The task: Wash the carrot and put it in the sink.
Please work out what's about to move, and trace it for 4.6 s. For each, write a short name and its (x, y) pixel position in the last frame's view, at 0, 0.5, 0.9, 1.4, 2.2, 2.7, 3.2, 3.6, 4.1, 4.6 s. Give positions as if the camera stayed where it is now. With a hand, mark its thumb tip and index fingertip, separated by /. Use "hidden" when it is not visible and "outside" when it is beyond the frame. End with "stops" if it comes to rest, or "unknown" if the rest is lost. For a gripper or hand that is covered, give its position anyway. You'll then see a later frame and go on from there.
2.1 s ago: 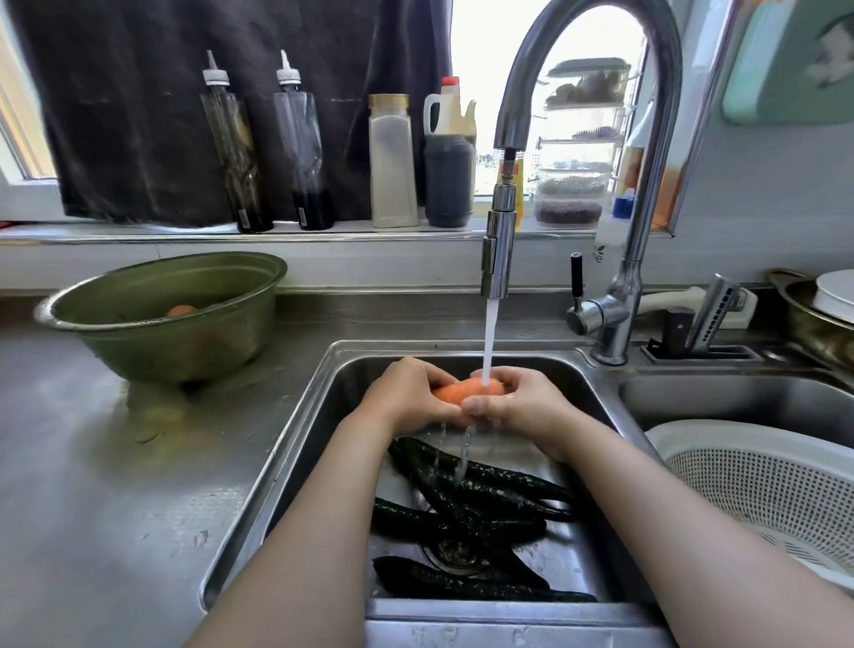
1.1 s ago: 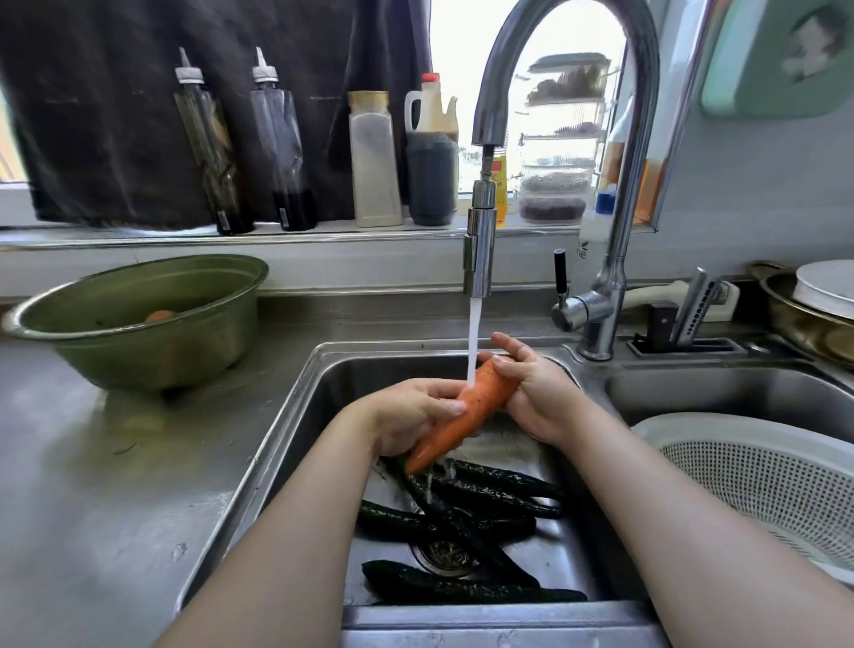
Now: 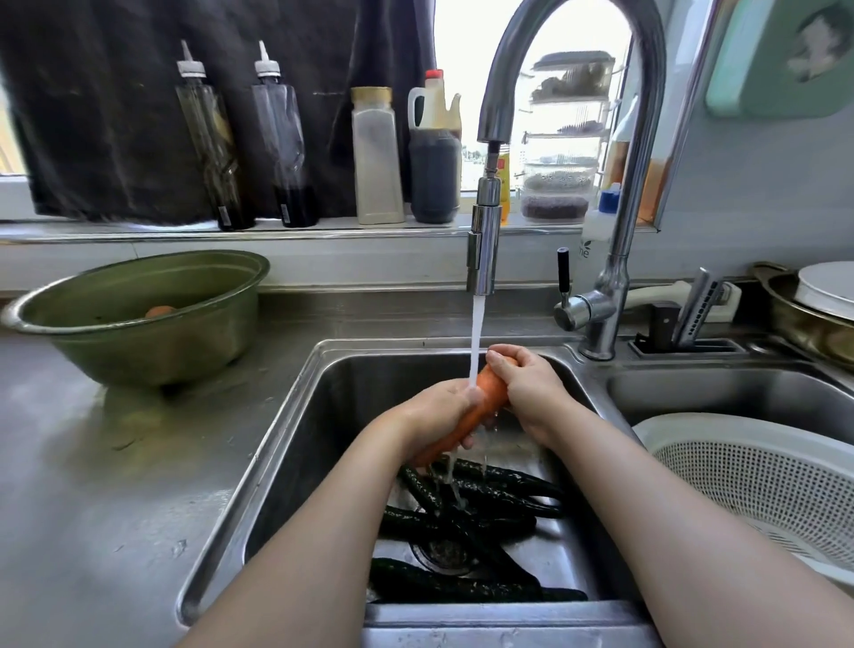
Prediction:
thick orange carrot: (466, 413) (465, 413) (436, 407) (451, 413) (438, 406) (455, 397) (445, 392) (446, 383) (471, 426) (470, 421)
left hand: (477, 390)/(494, 404) (480, 405)/(491, 408) (439, 370)/(452, 409) (464, 374)/(473, 418) (438, 367)/(450, 426) (444, 387)/(437, 409) (412, 351)/(409, 362) (412, 349)/(423, 349) (471, 352)/(482, 366) (452, 333)/(457, 351)
right hand: (487, 352)/(484, 352) (483, 352)/(480, 350) (468, 371)/(459, 348) (492, 343)/(472, 358) (480, 356)/(458, 344) (478, 363)/(482, 369) (477, 375)/(468, 409) (480, 369)/(467, 401) (448, 426)/(453, 430) (451, 412)/(442, 409)

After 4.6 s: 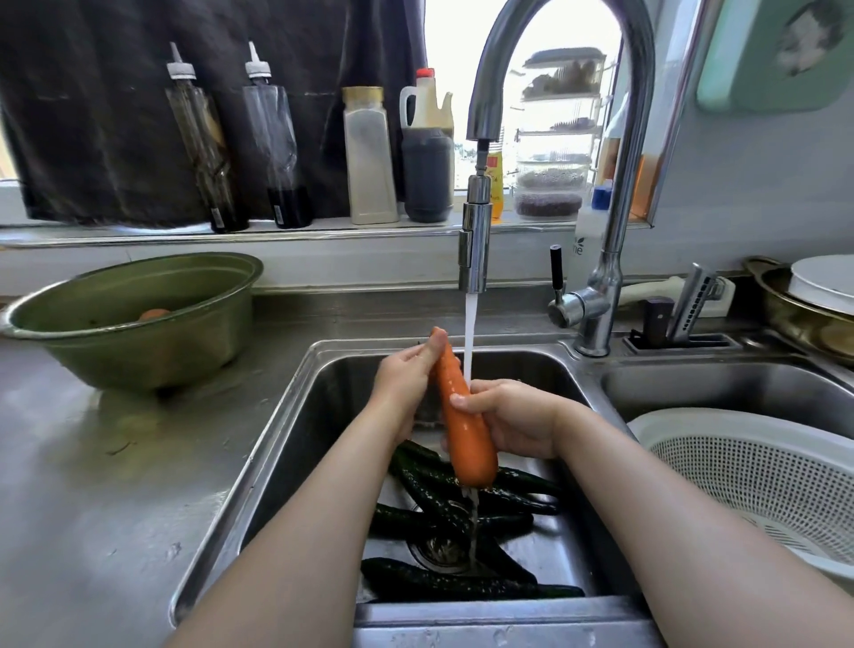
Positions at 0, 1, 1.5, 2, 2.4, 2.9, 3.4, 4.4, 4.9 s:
thick orange carrot: (464, 420) (493, 432) (493, 434) (493, 436) (475, 433) (487, 443) (495, 440) (498, 441) (513, 435)
left hand: (445, 332)/(451, 350) (451, 351)/(454, 353) (448, 354)/(451, 358) (449, 358)/(455, 356) (439, 355)/(457, 349) (454, 356)/(464, 356) (451, 355)/(467, 367) (457, 349)/(468, 357) (467, 343)/(481, 360)
right hand: (446, 410)/(437, 407) (457, 376)/(444, 406) (456, 385)/(442, 403) (454, 375)/(443, 406) (453, 382)/(437, 398) (453, 402)/(443, 403) (463, 381)/(446, 401) (467, 408)/(456, 415) (469, 390)/(466, 415)

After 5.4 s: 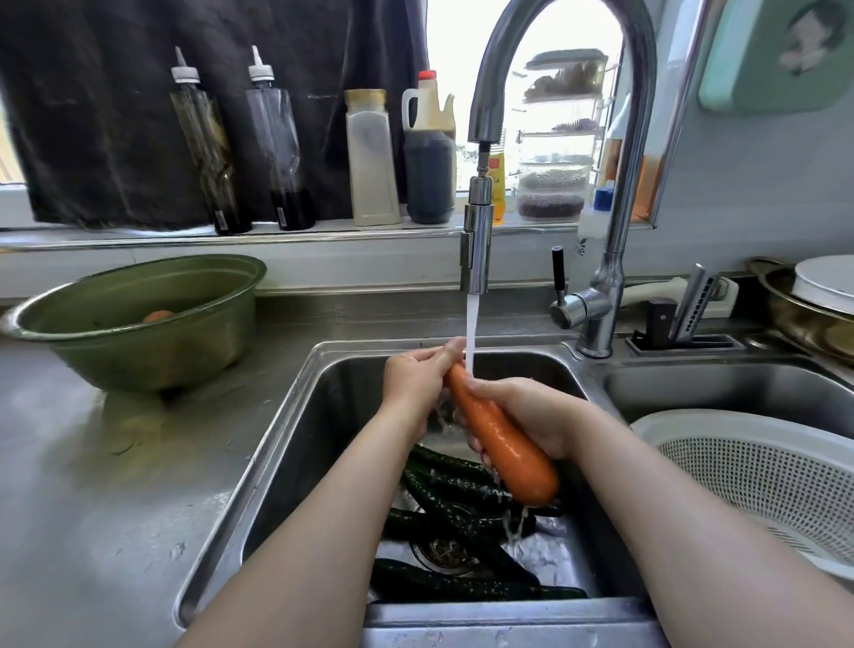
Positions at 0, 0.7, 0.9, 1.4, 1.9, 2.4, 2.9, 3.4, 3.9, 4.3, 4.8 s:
thick orange carrot: (502, 437) (472, 412) (470, 391) (484, 390) (464, 394) (468, 399) (471, 396) (441, 416) (447, 415) (454, 419) (489, 387)
left hand: (462, 340)/(464, 355) (427, 343)/(428, 350) (433, 376)/(436, 375) (461, 375)/(473, 421) (472, 364)/(474, 416) (470, 379)/(479, 412) (476, 381)/(485, 407) (445, 356)/(462, 418) (472, 346)/(478, 408) (484, 372)/(488, 412) (449, 389)/(465, 398)
right hand: (458, 378)/(453, 418) (469, 439)/(467, 436) (492, 361)/(496, 383) (508, 357)/(507, 357) (499, 345)/(480, 348) (492, 339)/(491, 360) (501, 339)/(493, 353) (464, 359)/(452, 356) (473, 352)/(462, 356) (473, 351)/(470, 367) (525, 345)/(528, 366)

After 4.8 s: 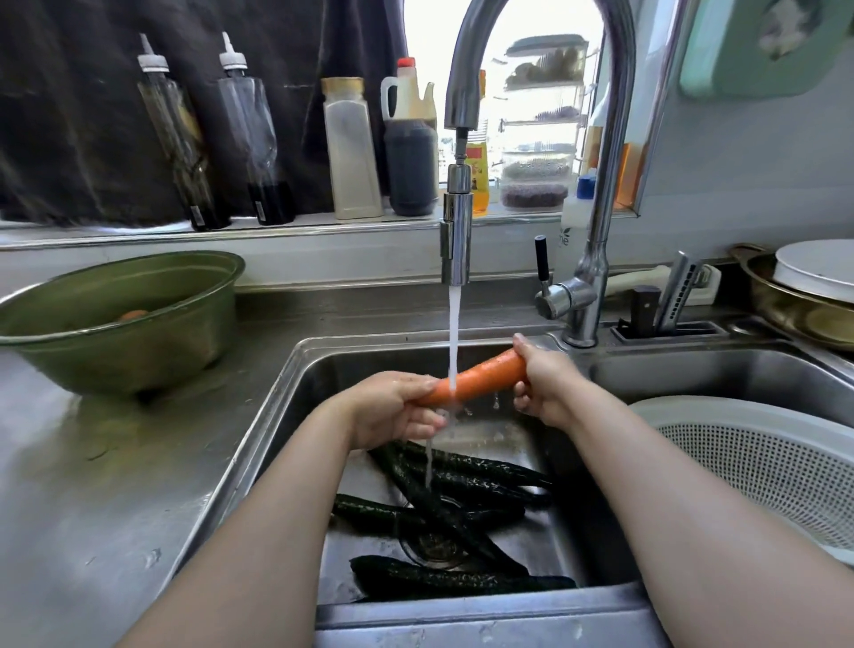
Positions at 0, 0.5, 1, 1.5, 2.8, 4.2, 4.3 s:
thick orange carrot: (475, 379) (470, 399) (463, 420) (454, 414) (422, 383) (414, 391) (410, 392)
left hand: (435, 383)/(452, 392) (447, 351)/(451, 365) (463, 342)/(473, 356) (449, 330)/(456, 328) (404, 356)/(383, 357) (343, 308)/(372, 335) (337, 315)/(365, 339)
right hand: (511, 336)/(514, 357) (457, 443)/(473, 423) (461, 465)/(445, 445) (451, 430)/(428, 421) (441, 370)/(435, 377) (437, 380)/(419, 428) (434, 379)/(413, 429)

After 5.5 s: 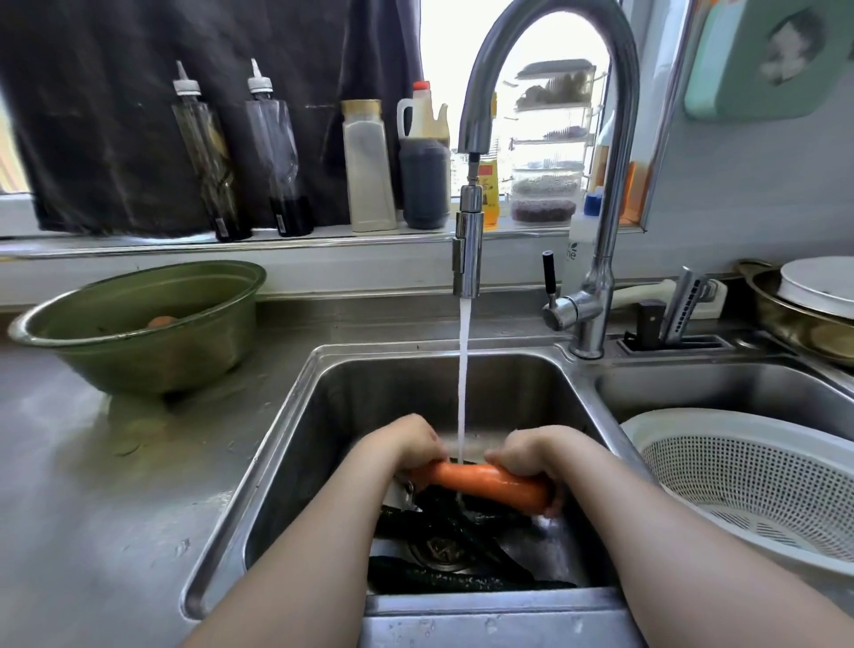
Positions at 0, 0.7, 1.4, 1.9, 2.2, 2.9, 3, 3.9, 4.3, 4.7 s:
thick orange carrot: (483, 482) (523, 543) stops
slimmer orange carrot: hidden (185, 322) (185, 322) (192, 319) (191, 246) (412, 361) (428, 375) (479, 423) (487, 425) (487, 426)
left hand: (444, 455)/(441, 469) (354, 339)/(354, 356) (140, 301)/(149, 301) (170, 317)/(179, 293) (186, 278)/(182, 228) (399, 383)/(409, 346) (421, 397)/(426, 362) (440, 379)/(463, 379) (473, 368)/(485, 372) (463, 365)/(488, 369)
right hand: (486, 455)/(508, 474) (368, 348)/(370, 361) (161, 309)/(175, 313) (190, 324)/(193, 323) (185, 245)/(196, 264) (402, 361)/(413, 382) (420, 373)/(435, 403) (460, 401)/(464, 430) (472, 362)/(454, 424) (478, 364)/(449, 411)

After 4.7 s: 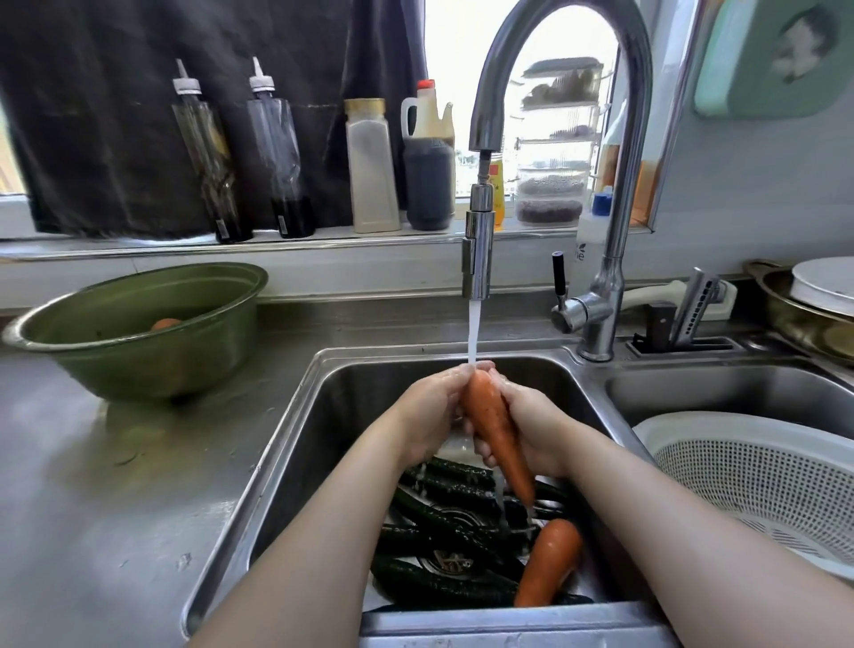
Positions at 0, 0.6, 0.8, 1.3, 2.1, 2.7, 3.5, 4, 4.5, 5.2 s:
slimmer orange carrot: (496, 432) (490, 419) (498, 426) (501, 415) (472, 401) (478, 406) (485, 406) (487, 415) (489, 403) (471, 393)
left hand: (471, 368)/(496, 373) (457, 359)/(476, 358) (471, 367)/(483, 365) (467, 372)/(477, 360) (446, 349)/(457, 343) (459, 362)/(460, 343) (455, 356)/(467, 352) (460, 355)/(461, 361) (450, 350)/(459, 353) (442, 360)/(445, 346)
right hand: (486, 367)/(457, 416) (473, 357)/(445, 401) (486, 362)/(453, 414) (493, 354)/(464, 409) (464, 388)/(438, 380) (465, 390)/(450, 394) (473, 357)/(462, 413) (458, 362)/(450, 405) (468, 362)/(454, 399) (460, 383)/(457, 396)

